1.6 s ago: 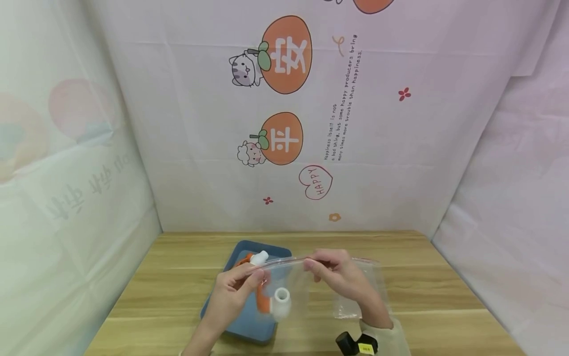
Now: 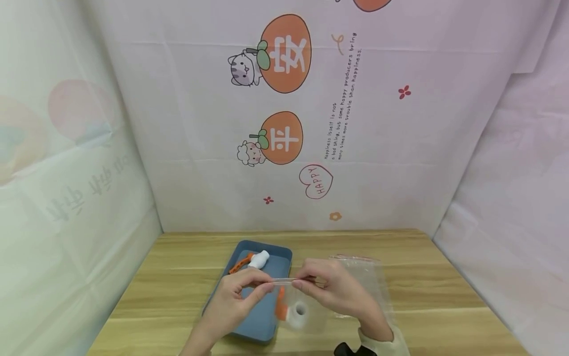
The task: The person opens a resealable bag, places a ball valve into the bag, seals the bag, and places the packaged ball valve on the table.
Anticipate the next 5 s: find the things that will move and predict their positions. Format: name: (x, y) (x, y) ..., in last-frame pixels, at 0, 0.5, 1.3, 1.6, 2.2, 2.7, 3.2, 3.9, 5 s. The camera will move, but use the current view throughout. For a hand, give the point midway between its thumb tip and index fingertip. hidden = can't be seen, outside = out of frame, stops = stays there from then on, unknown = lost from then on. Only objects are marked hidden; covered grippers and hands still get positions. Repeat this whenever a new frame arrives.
clear resealable bag: (294, 307) (285, 310) (282, 319) (281, 319) (283, 319) (283, 319) (282, 319) (278, 317) (269, 311)
white ball valve with orange handle: (293, 313) (280, 320) (275, 332) (275, 331) (277, 331) (276, 331) (275, 330) (272, 328) (263, 324)
left hand: (277, 288) (273, 286) (279, 291) (278, 290) (281, 290) (281, 292) (281, 292) (277, 289) (266, 282)
right hand: (300, 287) (296, 290) (283, 297) (281, 296) (283, 295) stops

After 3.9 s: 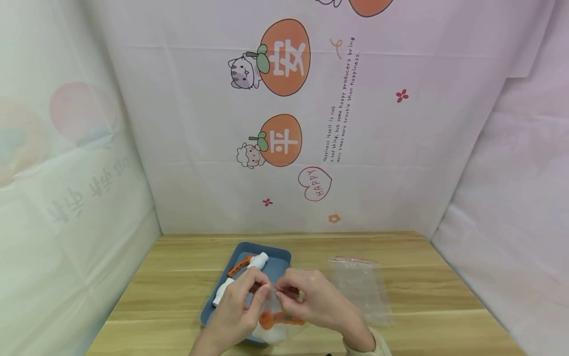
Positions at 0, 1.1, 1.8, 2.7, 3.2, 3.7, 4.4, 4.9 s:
clear resealable bag: (276, 317) (267, 311) (261, 308) (254, 304) (252, 302) (249, 299) stops
white ball valve with orange handle: (270, 328) (261, 324) (256, 320) (250, 317) (247, 316) (243, 314) (241, 313) (238, 314)
left hand: (276, 290) (265, 282) (258, 278) (250, 275) (247, 274) (243, 273) (236, 269) (234, 269)

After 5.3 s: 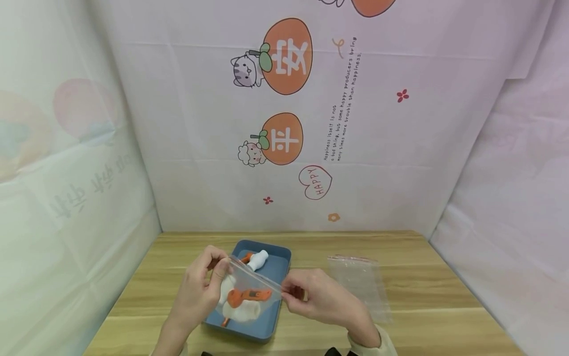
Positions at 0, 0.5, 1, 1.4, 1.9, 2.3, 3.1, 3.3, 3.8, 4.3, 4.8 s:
clear resealable bag: (247, 294) (250, 292) (276, 301) (296, 321) (304, 335) (302, 336) (302, 342) stops
white ball valve with orange handle: (241, 308) (245, 305) (278, 315) (304, 340) (313, 346) (313, 346) outside stops
left hand: (235, 263) (235, 262) (251, 285) (274, 308) (288, 327) (286, 324) (279, 322) (280, 320) (288, 307) (295, 286) (295, 266)
right hand: (289, 299) (292, 294) (308, 280) (323, 292) (329, 317) (328, 318) (326, 316) (325, 311) (323, 295) (324, 279) (336, 263)

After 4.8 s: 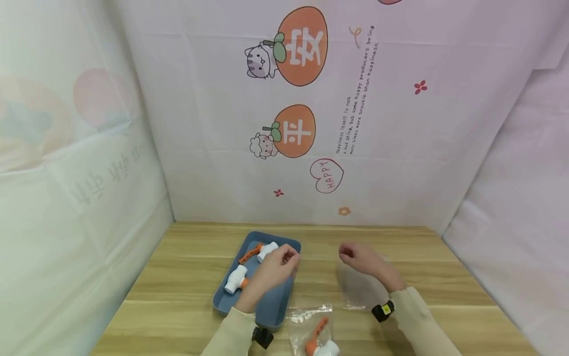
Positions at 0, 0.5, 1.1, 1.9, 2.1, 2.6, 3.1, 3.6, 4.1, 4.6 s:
empty clear resealable bag: (367, 281) (367, 280) (367, 280) (360, 282) (354, 282) (343, 280) (319, 272) (302, 278) (293, 285) (294, 283)
left hand: (306, 259) (308, 261) (317, 258) (324, 265) (324, 264) (315, 249) (310, 240) (307, 242) (305, 249) (306, 250)
right hand: (345, 257) (353, 253) (357, 254) (354, 251) (349, 247) (334, 243) (326, 239) (318, 244) (313, 258) (315, 262)

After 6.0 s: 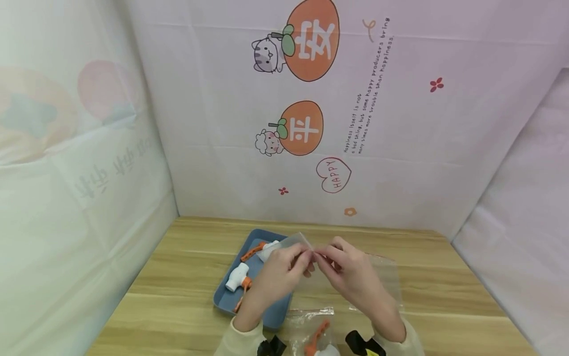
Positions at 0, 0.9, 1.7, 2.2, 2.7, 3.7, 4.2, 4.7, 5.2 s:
empty clear resealable bag: (292, 267) (290, 258) (282, 256) (284, 257) (297, 248) (286, 248) (295, 247) (310, 255) (311, 261)

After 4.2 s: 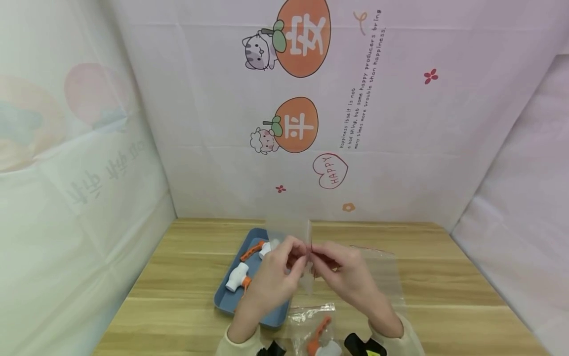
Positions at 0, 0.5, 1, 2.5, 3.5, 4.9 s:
empty clear resealable bag: (291, 246) (306, 254) (307, 259) (301, 244) (309, 256) (304, 260)
left hand: (313, 258) (313, 260) (306, 257) (284, 253) (320, 260) (322, 259)
right hand: (312, 257) (316, 260) (318, 259) (334, 247) (328, 249) (324, 250)

